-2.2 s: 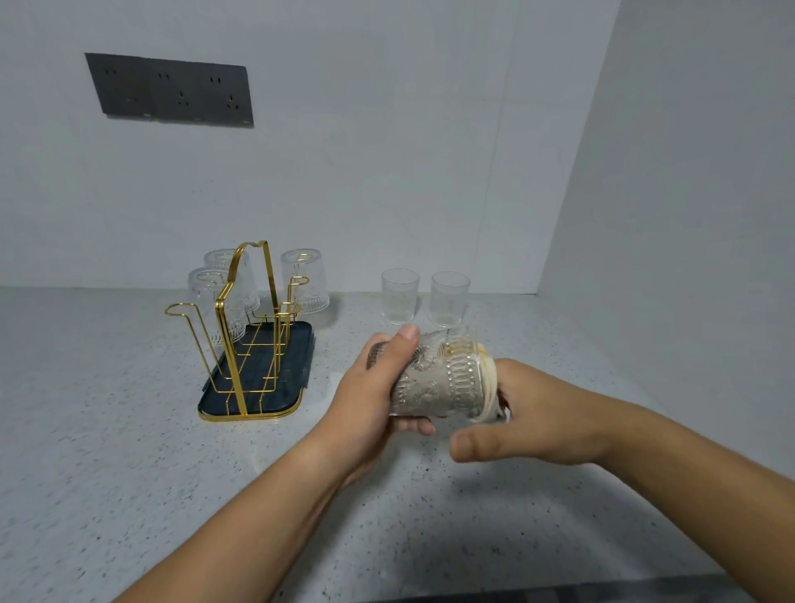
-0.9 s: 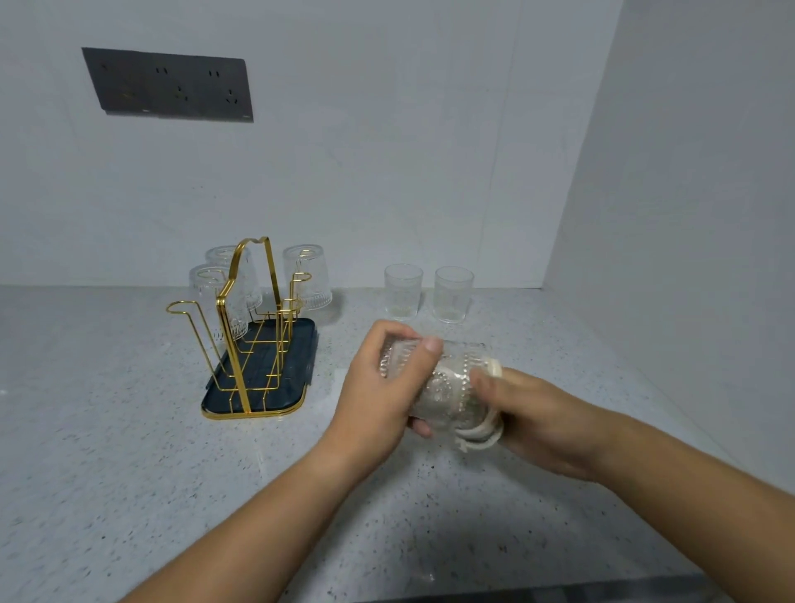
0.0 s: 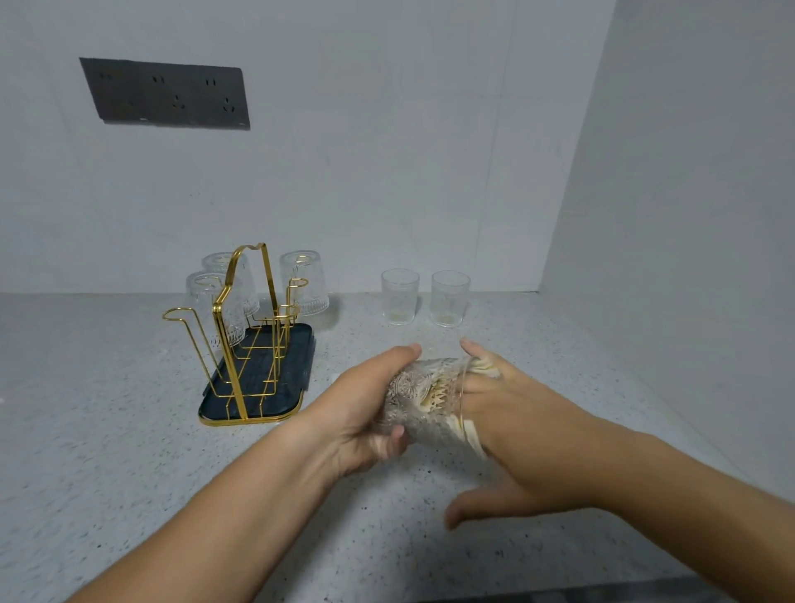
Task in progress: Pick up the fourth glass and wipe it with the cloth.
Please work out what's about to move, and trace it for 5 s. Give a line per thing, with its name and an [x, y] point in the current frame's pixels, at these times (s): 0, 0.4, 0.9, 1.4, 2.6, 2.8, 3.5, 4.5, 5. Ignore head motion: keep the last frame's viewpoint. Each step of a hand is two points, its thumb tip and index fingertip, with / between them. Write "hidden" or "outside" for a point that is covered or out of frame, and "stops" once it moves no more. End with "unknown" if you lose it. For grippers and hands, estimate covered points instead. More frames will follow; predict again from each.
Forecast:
clear patterned glass: [426, 398] [438, 393] [435, 396] [418, 385] [418, 371] [419, 369] [433, 373] [424, 408] [431, 397]
grey cloth with yellow stripe: [447, 408] [463, 402] [461, 407] [486, 392] [455, 421] [458, 416] [471, 418] [459, 446] [455, 429]
left hand: [430, 347]/[436, 378] [432, 343]/[443, 367] [423, 343]/[439, 370] [392, 334]/[401, 352] [383, 319]/[393, 335] [401, 328]/[405, 342] [432, 331]/[424, 342] [436, 351]/[448, 395] [420, 339]/[431, 376]
right hand: [432, 523]/[396, 422] [429, 440]/[404, 414] [419, 445]/[398, 430] [495, 345]/[447, 380] [455, 395]/[420, 383] [456, 380]/[423, 380] [474, 374]/[443, 382] [437, 464]/[464, 459] [420, 442]/[436, 451]

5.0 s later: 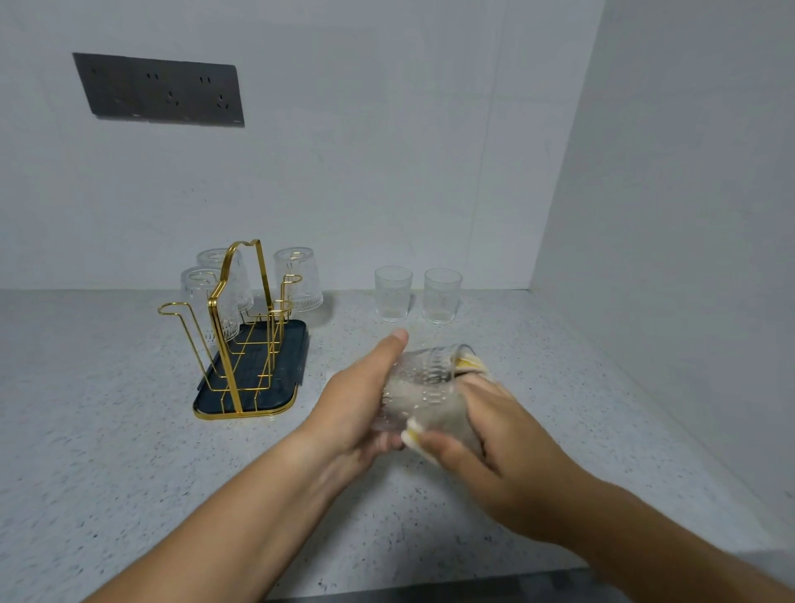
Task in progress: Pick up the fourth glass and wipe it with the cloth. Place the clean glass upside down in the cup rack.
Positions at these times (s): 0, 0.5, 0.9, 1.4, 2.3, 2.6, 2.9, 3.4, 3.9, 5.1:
clear patterned glass: [422, 388] [433, 433] [426, 380] [381, 319] [384, 325] [392, 333] [391, 344] [391, 343] [390, 346] [376, 360]
grey cloth with yellow stripe: [445, 416] [486, 420] [488, 347] [426, 400] [421, 439] [441, 405] [445, 417] [437, 422] [442, 419] [453, 438]
left hand: [412, 333]/[422, 368] [446, 412]/[478, 437] [437, 388]/[461, 385] [428, 334]/[412, 317] [432, 345]/[405, 316] [439, 356]/[427, 337] [439, 362]/[429, 345] [438, 358]/[430, 348] [440, 366]/[440, 359] [406, 374]/[392, 342]
right hand: [411, 429]/[427, 438] [451, 378]/[455, 411] [509, 313]/[475, 329] [441, 339]/[429, 317] [433, 377]/[415, 358] [451, 362]/[428, 342] [458, 366]/[438, 350] [444, 375]/[425, 357] [451, 373]/[432, 352] [414, 384]/[396, 382]

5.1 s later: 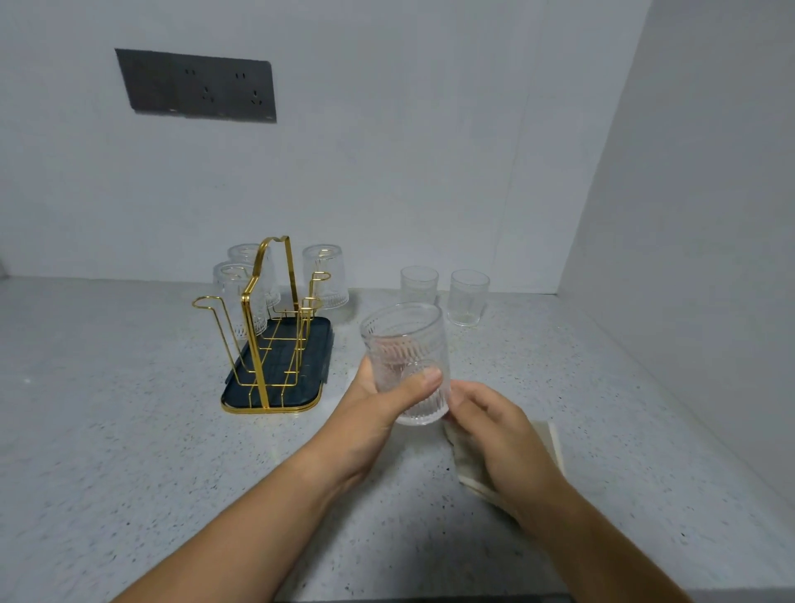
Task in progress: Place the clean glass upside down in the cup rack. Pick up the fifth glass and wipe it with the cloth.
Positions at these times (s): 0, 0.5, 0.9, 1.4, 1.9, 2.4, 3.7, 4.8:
clear patterned glass: [409, 363] [404, 326] [429, 297] [407, 260] [352, 253] [327, 274] [325, 302] [325, 302]
left hand: [442, 379]/[424, 345] [430, 336]/[421, 311] [395, 282]/[357, 262] [339, 230]/[331, 226] [315, 193]/[316, 215] [291, 215]/[316, 245] [308, 224]/[319, 253] [470, 271]/[469, 287]
right hand: [448, 390]/[429, 387] [425, 334]/[394, 321] [445, 298]/[432, 291] [409, 248]/[421, 248] [336, 247]/[368, 226] [306, 280]/[330, 246] [322, 300]/[342, 252] [460, 315]/[473, 293]

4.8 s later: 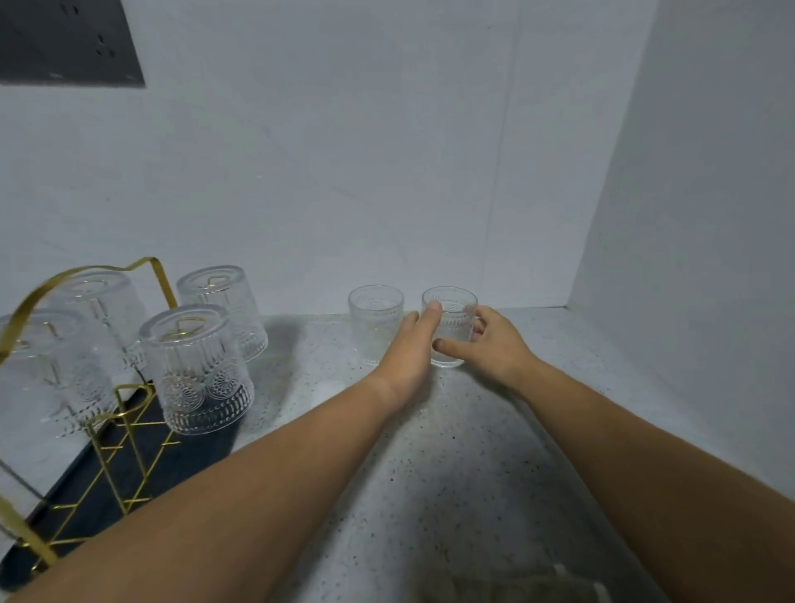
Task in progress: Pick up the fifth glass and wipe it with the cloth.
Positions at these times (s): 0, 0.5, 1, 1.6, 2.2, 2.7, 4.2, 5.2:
grey cloth with yellow stripe: [515, 587] [515, 587] [515, 587] [478, 552] [433, 523] [401, 564] [429, 547] [449, 468]
clear patterned glass: [448, 326] [463, 323] [372, 501] outside outside outside outside outside
left hand: [445, 295]/[447, 312] [446, 312]/[464, 311] [350, 456]/[410, 431] outside/[306, 592] outside/[352, 594] outside/[369, 519] [278, 577]/[345, 526] outside/[435, 585]
right hand: [437, 353]/[455, 318] [450, 344]/[459, 309] [367, 549]/[369, 481] outside outside unknown

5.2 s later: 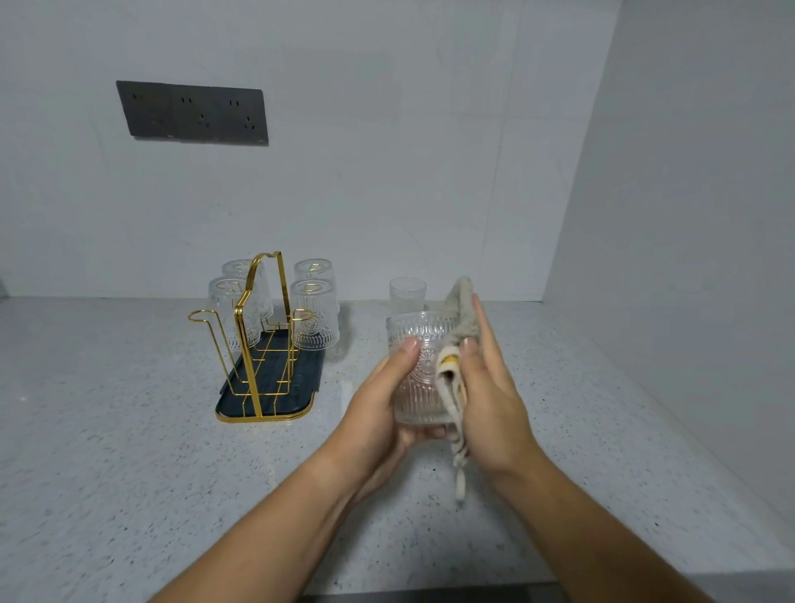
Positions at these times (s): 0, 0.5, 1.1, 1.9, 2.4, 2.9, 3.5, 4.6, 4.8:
grey cloth with yellow stripe: [456, 367] [439, 384] [455, 362] [430, 421] [433, 410] [436, 400] [485, 345] [443, 399] [441, 402]
clear patterned glass: [421, 367] [410, 359] [421, 352] [411, 356] [408, 356] [410, 359] [433, 383] [421, 392] [423, 389]
left hand: [421, 341]/[455, 343] [420, 339]/[431, 341] [410, 323]/[436, 335] [404, 325]/[424, 340] [404, 323]/[431, 334] [405, 332]/[441, 341] [455, 392]/[453, 362] [424, 363]/[435, 374] [423, 347]/[427, 372]
right hand: [458, 339]/[465, 287] [444, 359]/[453, 305] [458, 335]/[467, 283] [433, 409]/[452, 342] [434, 385]/[453, 324] [435, 377]/[454, 316] [498, 313]/[469, 311] [426, 473]/[390, 404] [430, 476]/[392, 415]

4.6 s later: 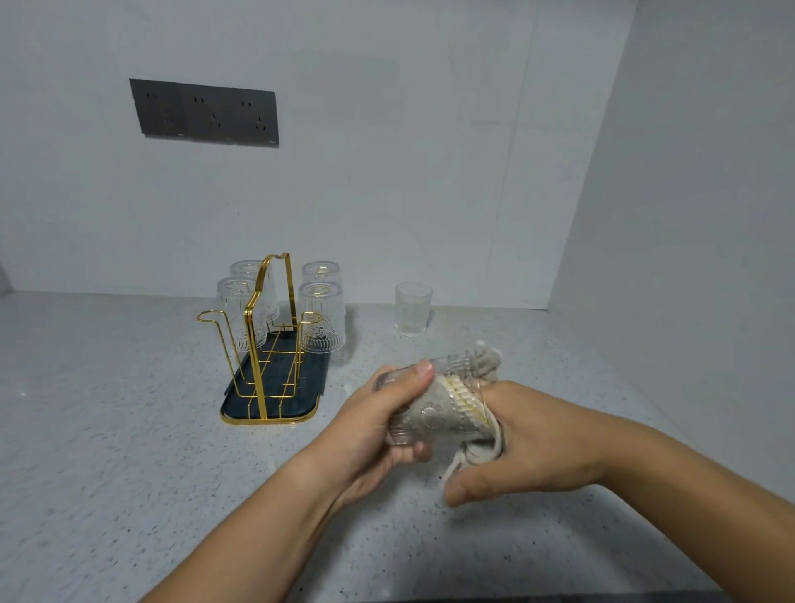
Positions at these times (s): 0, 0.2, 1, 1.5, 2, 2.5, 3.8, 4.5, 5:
grey cloth with yellow stripe: [457, 408] [454, 411] [449, 419] [443, 436] [456, 435] [467, 444] [442, 439] [485, 431] [482, 430]
clear patterned glass: [432, 399] [434, 397] [445, 406] [437, 420] [436, 409] [439, 414] [424, 417] [416, 409] [422, 404]
left hand: [438, 371]/[446, 381] [437, 354]/[437, 379] [426, 350]/[445, 381] [426, 374]/[429, 399] [426, 359]/[417, 382] [435, 362]/[423, 383] [439, 374]/[420, 390] [398, 367]/[406, 386] [397, 358]/[398, 374]
right hand: [440, 483]/[402, 411] [443, 485]/[404, 422] [427, 498]/[401, 437] [427, 535]/[404, 467] [422, 507]/[412, 450] [428, 484]/[410, 456] [416, 518]/[403, 461] [465, 396]/[435, 417] [487, 372]/[451, 384]

